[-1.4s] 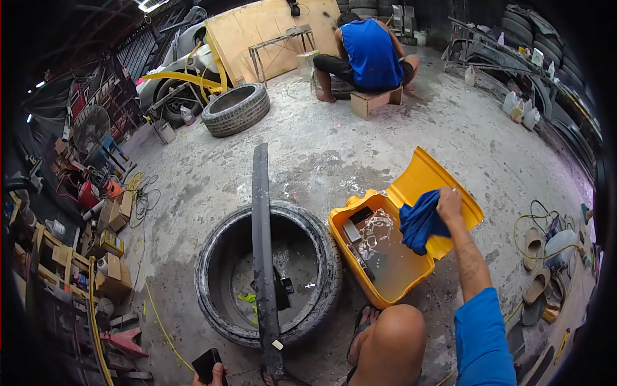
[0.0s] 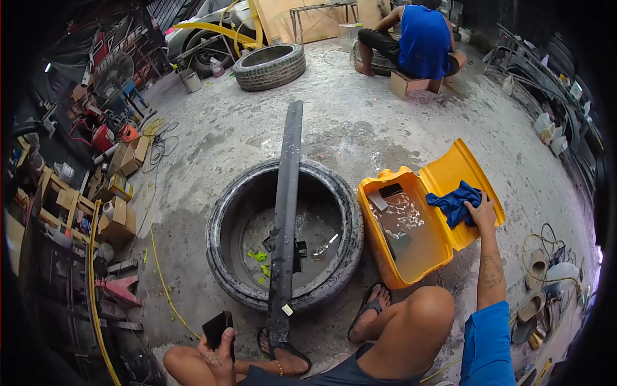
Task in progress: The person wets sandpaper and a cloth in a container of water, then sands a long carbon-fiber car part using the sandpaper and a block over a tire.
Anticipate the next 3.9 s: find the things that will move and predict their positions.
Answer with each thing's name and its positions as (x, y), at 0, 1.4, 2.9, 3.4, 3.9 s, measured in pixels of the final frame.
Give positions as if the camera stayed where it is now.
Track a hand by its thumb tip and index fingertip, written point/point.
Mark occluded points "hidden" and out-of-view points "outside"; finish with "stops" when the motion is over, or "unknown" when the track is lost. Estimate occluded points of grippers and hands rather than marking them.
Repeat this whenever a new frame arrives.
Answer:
blue cloth: (456, 204) (465, 184) (475, 179) stops
folded black sandpaper: (218, 330) (236, 310) (228, 324) (242, 290) (240, 281)
left hand: (226, 330)/(215, 328) (249, 310)/(242, 314) (238, 325)/(232, 320) (253, 293)/(254, 288) (248, 284)/(253, 286)
right hand: (466, 203)/(481, 193) (479, 182)/(485, 173) (392, 252)/(398, 251) (373, 216)/(376, 230) (282, 304)/(280, 294)

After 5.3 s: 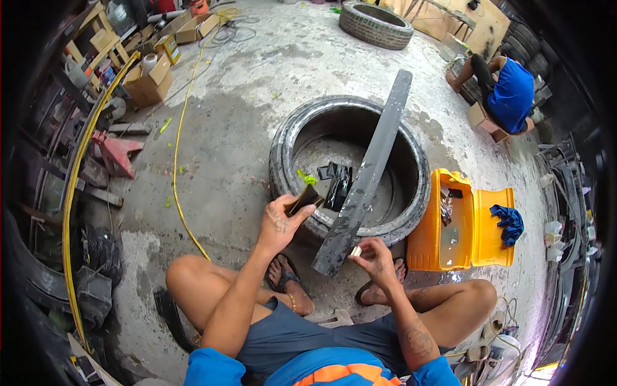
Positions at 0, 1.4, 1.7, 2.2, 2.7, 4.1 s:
long carbon-fiber car part: (371, 174) (382, 160) stops
folded black sandpaper: (305, 201) (264, 200) (235, 190) (234, 184) (228, 185) (258, 192)
small white sanding block: (356, 252) (335, 194) hidden hidden hidden (424, 212)
left hand: (315, 207)/(306, 206) (274, 206)/(262, 199) (244, 195)/(239, 195) (240, 186)/(236, 181) (234, 187)/(231, 181) (268, 193)/(260, 194)
right hand: (351, 260)/(359, 249) (334, 198)/(338, 191) (284, 210)/(286, 196) (278, 207)/(275, 190) (270, 199)/(270, 185) (420, 216)/(426, 208)

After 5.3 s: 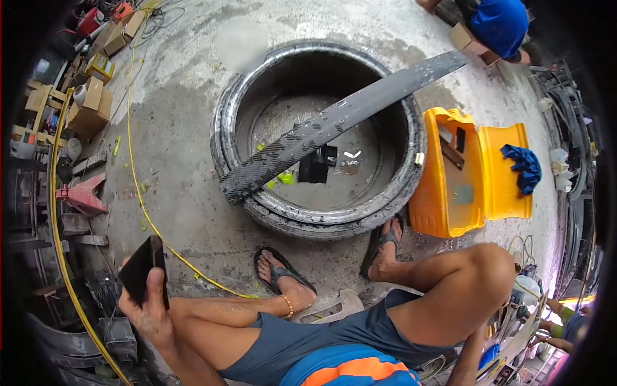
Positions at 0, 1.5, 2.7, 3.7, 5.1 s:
folded black sandpaper: (145, 271) (240, 166) (257, 297) hidden (289, 286)
left hand: (149, 271)/(140, 260) (254, 167)/(237, 166) (273, 301)/(256, 287) unknown
right hand: (468, 260)/(474, 265) (383, 247)/(380, 243) (475, 272)/(473, 255) unknown

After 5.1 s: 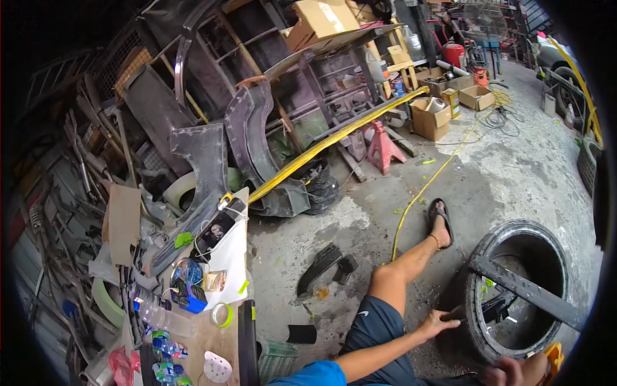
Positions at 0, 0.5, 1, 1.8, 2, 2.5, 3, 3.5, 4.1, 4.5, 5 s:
long carbon-fiber car part: (532, 293) (532, 293) (532, 293) (532, 293) (532, 293) (535, 306) (529, 319) (524, 321) stops
folded black sandpaper: (451, 317) (456, 322) (462, 327) (485, 326) (517, 314) (492, 290) (459, 275) (468, 281) stops

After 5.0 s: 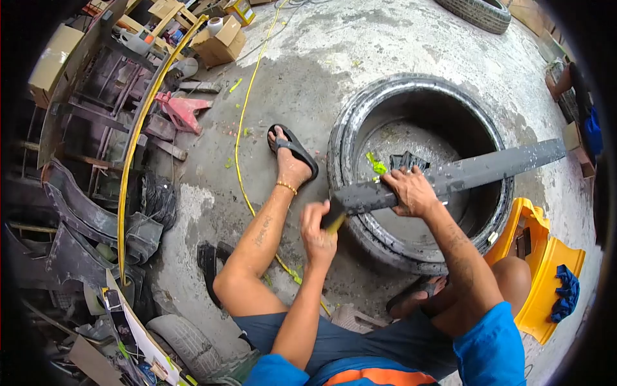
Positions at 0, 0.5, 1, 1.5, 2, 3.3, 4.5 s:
folded black sandpaper: (334, 217) (333, 209) (335, 203) (334, 206) (339, 218) (345, 226) (341, 218)
left hand: (332, 216)/(325, 207) (332, 216)/(328, 201) (325, 220)/(329, 200) (324, 220)/(329, 201) (326, 224)/(333, 205) (331, 228)/(336, 208) (331, 226)/(333, 206)

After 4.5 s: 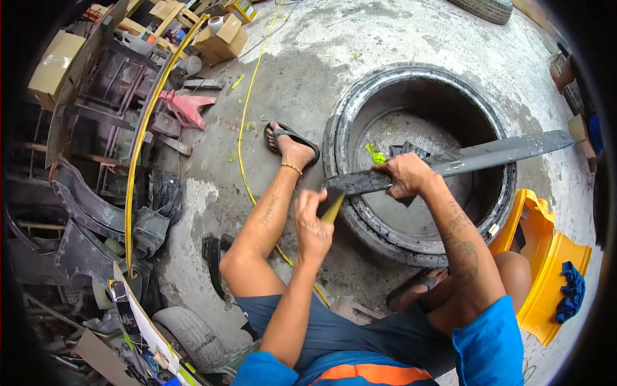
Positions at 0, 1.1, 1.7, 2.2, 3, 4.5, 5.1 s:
long carbon-fiber car part: (455, 162) (449, 165) (443, 164) stops
folded black sandpaper: (332, 206) (328, 199) (328, 207) (319, 216) (298, 194) (322, 194) (325, 202)
left hand: (322, 214)/(324, 194) (327, 209)/(322, 189) (326, 216)/(321, 199) (319, 212)/(312, 198) (310, 190)/(306, 191) (322, 202)/(320, 186) (325, 204)/(321, 191)

